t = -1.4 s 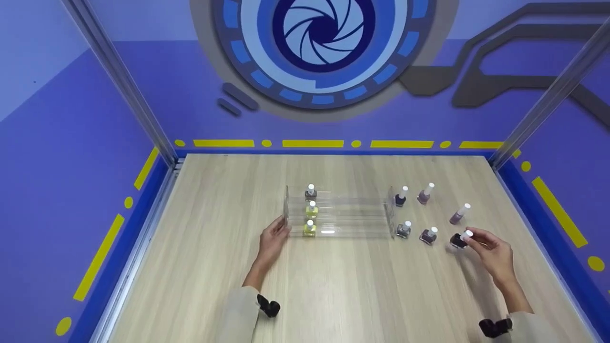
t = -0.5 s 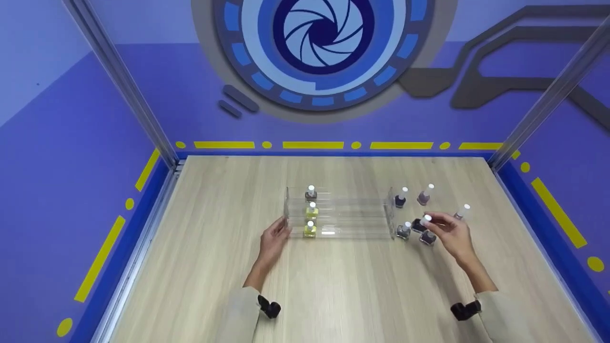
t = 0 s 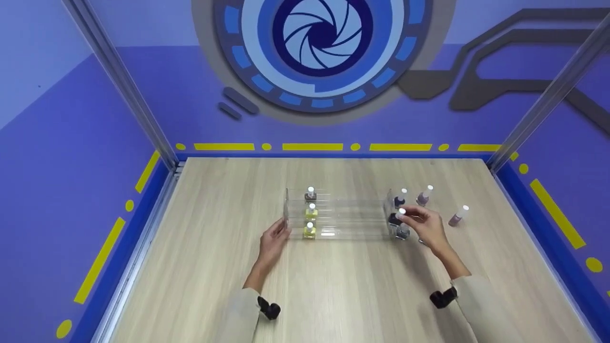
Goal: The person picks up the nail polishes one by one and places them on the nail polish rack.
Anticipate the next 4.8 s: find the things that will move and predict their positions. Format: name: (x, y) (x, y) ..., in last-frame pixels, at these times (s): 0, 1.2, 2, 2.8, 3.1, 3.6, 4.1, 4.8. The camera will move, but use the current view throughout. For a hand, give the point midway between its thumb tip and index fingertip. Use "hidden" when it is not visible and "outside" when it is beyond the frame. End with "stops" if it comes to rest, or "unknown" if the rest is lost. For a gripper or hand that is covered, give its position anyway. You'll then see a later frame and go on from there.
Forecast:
black nail polish bottle: (396, 217) (348, 194) (338, 196) stops
right hand: (403, 216) (354, 192) (342, 193) (371, 200) (395, 210) (430, 219) (441, 229) (434, 236)

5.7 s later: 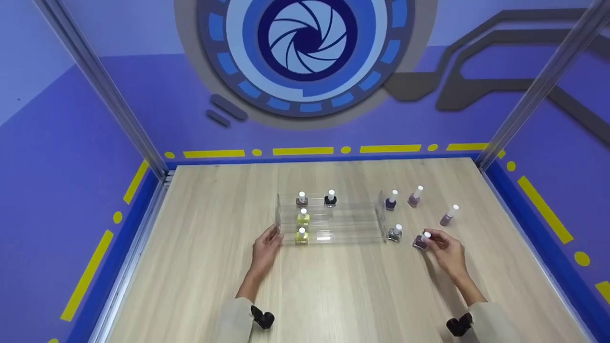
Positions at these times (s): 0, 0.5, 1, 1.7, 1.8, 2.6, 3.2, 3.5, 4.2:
square purple nail polish bottle: (421, 241) (419, 232) (402, 222) (373, 212) (370, 211) (339, 211) (332, 216) stops
right hand: (427, 238) (425, 229) (407, 220) (377, 210) (374, 209) (343, 210) (335, 215) (335, 215) (372, 209)

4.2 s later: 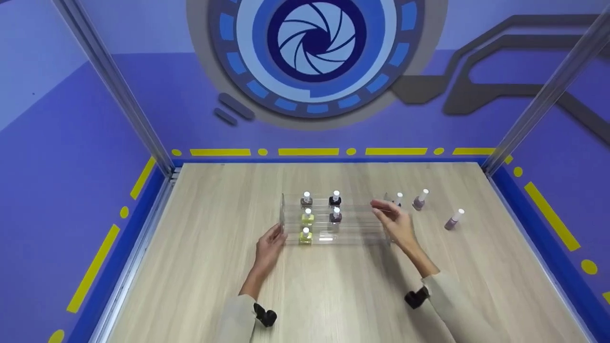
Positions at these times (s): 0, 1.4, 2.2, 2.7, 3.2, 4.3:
gray nail polish bottle: hidden (399, 236) (404, 229) (383, 220) (354, 225) (336, 235)
right hand: (377, 211) (403, 233) (408, 228) (388, 219) (358, 224) (340, 234)

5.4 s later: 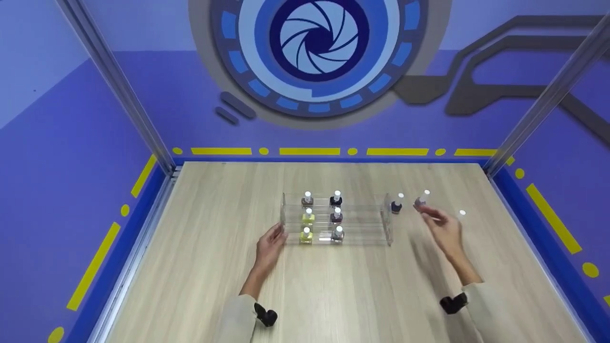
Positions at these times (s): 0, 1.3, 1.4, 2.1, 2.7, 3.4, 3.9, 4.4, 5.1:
tall mauve nail polish bottle: (459, 217) (454, 221) (454, 221) (450, 226) (444, 214) (405, 197) (385, 192) (370, 194) (362, 197)
right hand: (424, 215) (460, 217) (461, 217) (456, 224) (450, 212) (410, 197) (390, 192) (374, 193) (366, 197)

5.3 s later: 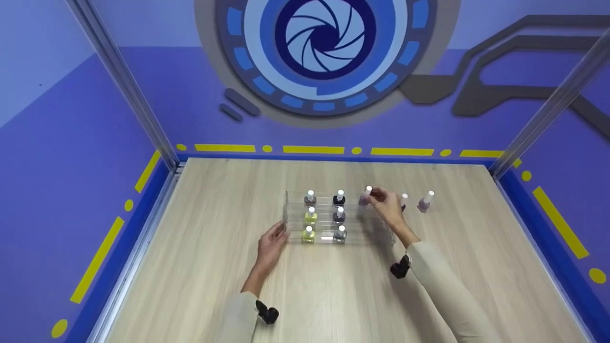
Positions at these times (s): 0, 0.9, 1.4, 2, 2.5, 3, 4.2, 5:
tall mauve nail polish bottle: (425, 201) (425, 201) (425, 202) (424, 202) (425, 207) (428, 217) (391, 208) (369, 216)
right hand: (369, 197) (431, 183) (435, 193) (429, 198) (429, 203) (432, 213) (397, 207) (374, 217)

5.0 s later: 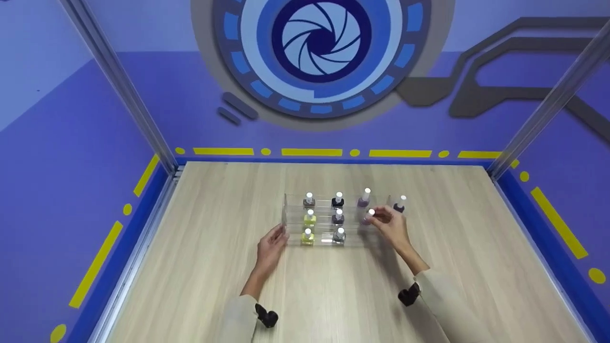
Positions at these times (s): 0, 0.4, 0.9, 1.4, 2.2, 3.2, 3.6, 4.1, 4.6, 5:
dark indigo nail polish bottle: (399, 205) (399, 205) (399, 205) (399, 205) (398, 205) (406, 222) (415, 226) (409, 220) (392, 222) (379, 225)
right hand: (372, 218) (370, 218) (384, 210) (415, 204) (402, 206) (412, 222) (420, 225) (414, 218) (396, 222) (383, 224)

